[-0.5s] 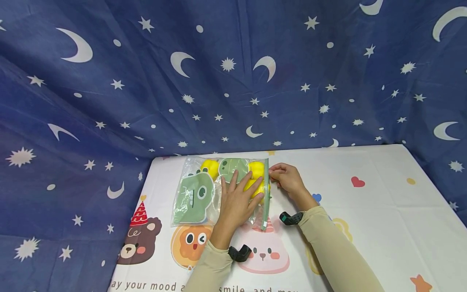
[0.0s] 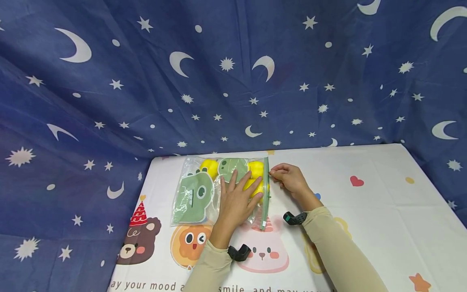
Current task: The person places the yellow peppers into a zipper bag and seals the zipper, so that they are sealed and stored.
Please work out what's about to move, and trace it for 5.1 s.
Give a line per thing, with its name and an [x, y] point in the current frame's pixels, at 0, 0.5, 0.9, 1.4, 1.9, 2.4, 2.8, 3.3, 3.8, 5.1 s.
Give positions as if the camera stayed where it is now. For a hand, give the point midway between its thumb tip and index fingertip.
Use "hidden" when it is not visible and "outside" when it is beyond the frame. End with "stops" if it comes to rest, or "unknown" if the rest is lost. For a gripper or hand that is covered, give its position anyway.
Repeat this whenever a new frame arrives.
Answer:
left hand: [261, 186] [261, 185] [260, 185] [250, 184] [253, 220] [258, 229] [262, 225] [266, 227] stops
right hand: [270, 172] [277, 175] [279, 183] [274, 198] [270, 211] [265, 221] [266, 225] [267, 225] [269, 223] [272, 198]

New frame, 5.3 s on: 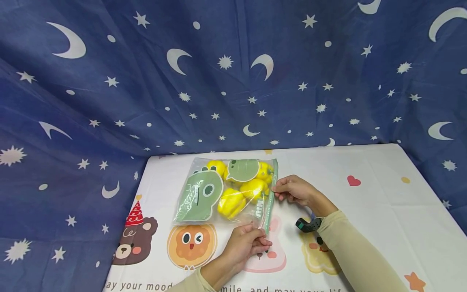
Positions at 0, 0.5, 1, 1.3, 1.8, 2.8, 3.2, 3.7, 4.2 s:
clear zipper bag with green dinosaur print, holding yellow peppers: [227, 192] [228, 193] [229, 192] [229, 192] [231, 193] [233, 190] [236, 192] [239, 195] hidden
left hand: [265, 232] [271, 225] [277, 226] [277, 227] [277, 230] [280, 233] [289, 232] [296, 229] unknown
right hand: [273, 193] [273, 190] [273, 187] [274, 183] [276, 176] [281, 162] stops

